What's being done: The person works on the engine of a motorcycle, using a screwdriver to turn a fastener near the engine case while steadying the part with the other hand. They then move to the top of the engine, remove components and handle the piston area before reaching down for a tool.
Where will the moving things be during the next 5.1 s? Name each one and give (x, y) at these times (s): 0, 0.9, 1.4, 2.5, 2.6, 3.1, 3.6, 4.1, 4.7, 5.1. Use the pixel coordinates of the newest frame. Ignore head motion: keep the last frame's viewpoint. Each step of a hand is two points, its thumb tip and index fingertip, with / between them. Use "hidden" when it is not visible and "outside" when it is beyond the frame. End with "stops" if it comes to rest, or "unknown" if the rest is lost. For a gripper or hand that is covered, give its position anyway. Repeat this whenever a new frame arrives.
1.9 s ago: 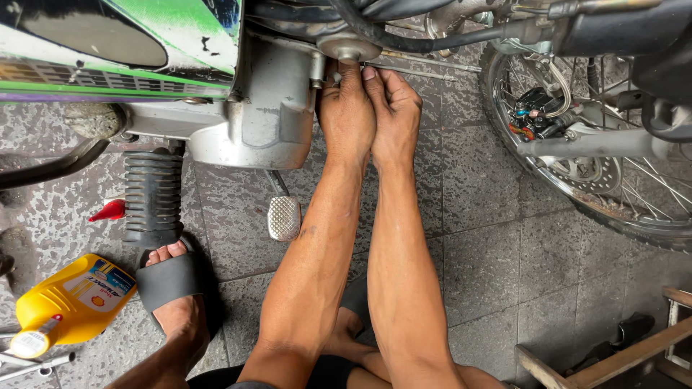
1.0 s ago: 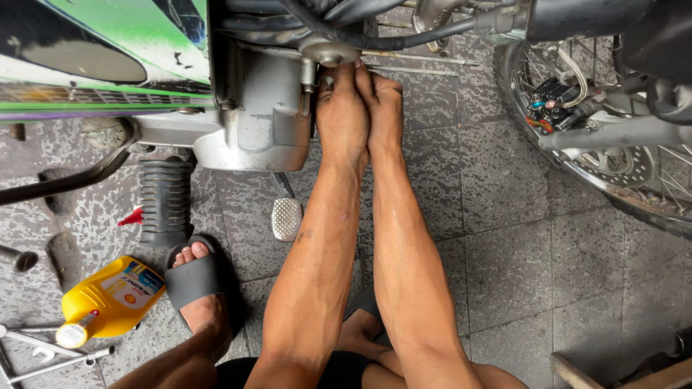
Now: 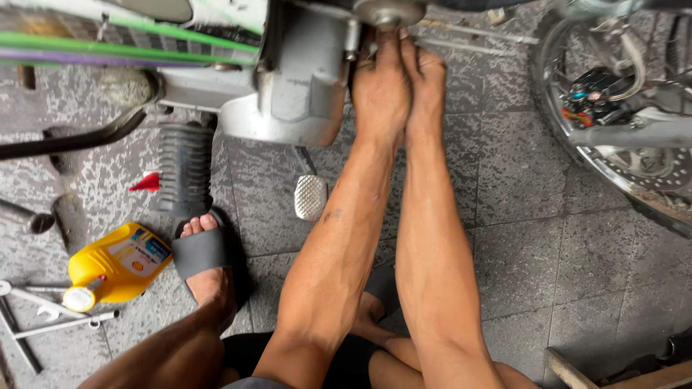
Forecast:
small yellow and black screwdriver: hidden (410, 48) (403, 43) (386, 51) (383, 51) (382, 45) (399, 56) (417, 68) (434, 71) (432, 63)
left hand: (388, 28)/(396, 32) (385, 32)/(403, 41) (381, 27)/(403, 32) (353, 20)/(371, 11) (351, 17)/(372, 13) (351, 19)/(370, 10) (371, 31)/(384, 32) (400, 40)/(415, 65) (401, 32)/(423, 70) (406, 31)/(418, 46)
right hand: (409, 36)/(387, 59) (413, 51)/(399, 43) (408, 49)/(388, 60) (387, 57)/(384, 51) (383, 60)/(378, 54) (386, 50)/(373, 57) (401, 49)/(392, 72) (419, 70)/(409, 70) (445, 76)/(430, 66) (439, 74)/(432, 62)

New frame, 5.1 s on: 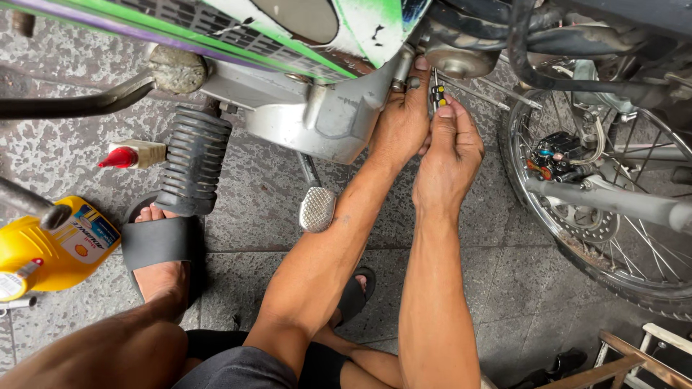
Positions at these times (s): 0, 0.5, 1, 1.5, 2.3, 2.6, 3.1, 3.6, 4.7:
small yellow and black screwdriver: (439, 97) (438, 94) (436, 86) (436, 80) (438, 87) (438, 87) (444, 95) (442, 87) (439, 66)
left hand: (423, 62)/(424, 75) (428, 61)/(434, 72) (426, 63)/(431, 72) (431, 63)/(433, 68) (426, 68)/(429, 61) stops
right hand: (444, 109)/(438, 95) (439, 104)/(443, 72) (439, 99)/(439, 69) (442, 92)/(436, 69) (443, 99)/(441, 71) (443, 99)/(442, 67) (445, 107)/(445, 77) (444, 100)/(442, 70) (444, 75)/(434, 76)

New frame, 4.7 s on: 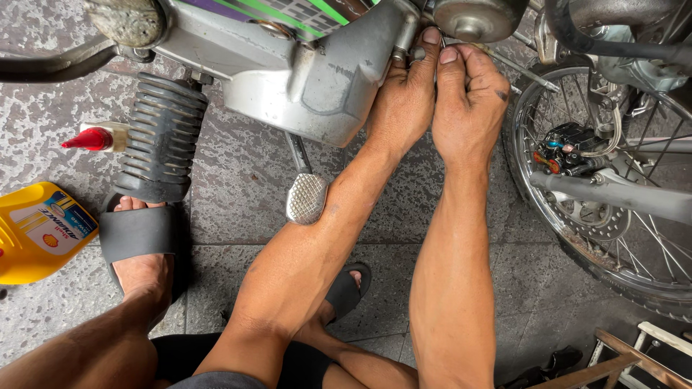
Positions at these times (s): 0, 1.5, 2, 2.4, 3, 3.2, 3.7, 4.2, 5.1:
small yellow and black screwdriver: (444, 44) (424, 63) (429, 67) (437, 74) (432, 66) (421, 58) (425, 58) (426, 56) (436, 56)
left hand: (434, 38)/(436, 38) (394, 26)/(403, 32) (397, 41)/(410, 51) (404, 55)/(401, 31) (376, 20)/(396, 29) (378, 22)/(405, 38) (385, 29)/(408, 33) (389, 29)/(412, 28) (396, 28)/(413, 39)
right hand: (449, 54)/(438, 56) (406, 41)/(407, 32) (410, 48)/(408, 42) (422, 62)/(416, 67) (415, 44)/(408, 47) (405, 34)/(397, 32) (409, 31)/(404, 32) (410, 31)/(405, 29) (417, 40)/(413, 34)

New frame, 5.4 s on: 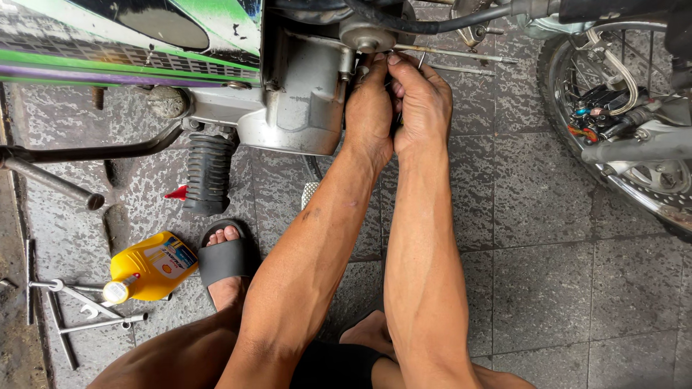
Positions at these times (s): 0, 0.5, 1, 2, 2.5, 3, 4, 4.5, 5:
small yellow and black screwdriver: (419, 65) (420, 71) (422, 70) (437, 71) (436, 89) (435, 89) hidden hidden (424, 85)
left hand: (379, 57)/(398, 56) (378, 57)/(395, 50) (378, 54)/(399, 59) (395, 53)/(400, 51) (394, 53)/(404, 52) (393, 55)/(399, 50) (394, 50)/(391, 49) (387, 53)/(391, 52) (383, 58)/(397, 61)
right hand: (394, 60)/(394, 58) (395, 58)/(394, 55) (398, 61)/(393, 55) (417, 66)/(412, 55) (424, 62)/(414, 58) (423, 63)/(412, 59) (424, 73)/(404, 75) (415, 65)/(414, 72) (410, 73)/(415, 59)

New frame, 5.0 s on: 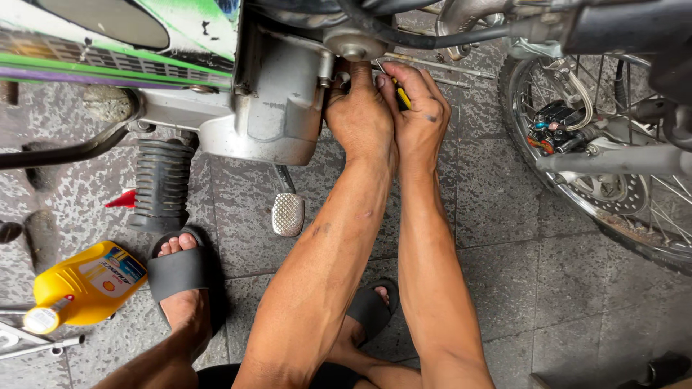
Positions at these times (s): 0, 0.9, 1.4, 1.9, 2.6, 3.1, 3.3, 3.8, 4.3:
small yellow and black screwdriver: (399, 92) (387, 78) (371, 82) (355, 85) (357, 79) (363, 76) (368, 74) (387, 68) (392, 69)
left hand: (358, 60)/(372, 64) (357, 57)/(363, 51) (357, 60)/(360, 55) (332, 52)/(337, 46) (329, 53)/(337, 47) (339, 55)/(349, 54) (345, 56)/(352, 55) (374, 55)/(377, 61) (380, 58)/(389, 58)
right hand: (385, 78)/(391, 64) (374, 66)/(383, 74) (379, 72)/(379, 84) (356, 95)/(355, 77) (356, 85)/(357, 70) (362, 83)/(362, 68) (369, 81)/(368, 70) (391, 70)/(384, 64) (395, 75)/(388, 66)

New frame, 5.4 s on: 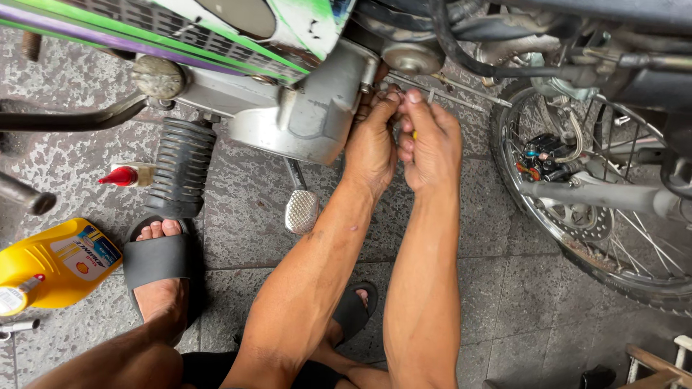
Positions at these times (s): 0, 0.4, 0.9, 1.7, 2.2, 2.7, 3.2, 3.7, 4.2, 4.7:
small yellow and black screwdriver: (423, 117) (427, 117) (423, 124) (438, 116) (446, 116) (442, 113) (444, 102) (457, 125) (445, 117) (414, 119)
left hand: (393, 96)/(389, 71) (393, 99)/(384, 65) (398, 100)/(388, 68) (402, 103)/(389, 69) (400, 108)/(387, 68) (399, 99)/(388, 68) (392, 102)/(385, 88) (371, 82)/(385, 72) (379, 79)/(393, 61) (392, 167)/(397, 145)
right hand: (414, 95)/(403, 107) (416, 93)/(415, 96) (419, 92)/(416, 92) (414, 108)/(415, 104) (424, 105)/(426, 104) (422, 99)/(423, 97) (430, 90)/(429, 80) (441, 107)/(443, 109) (427, 98)/(424, 98) (406, 105)/(398, 104)

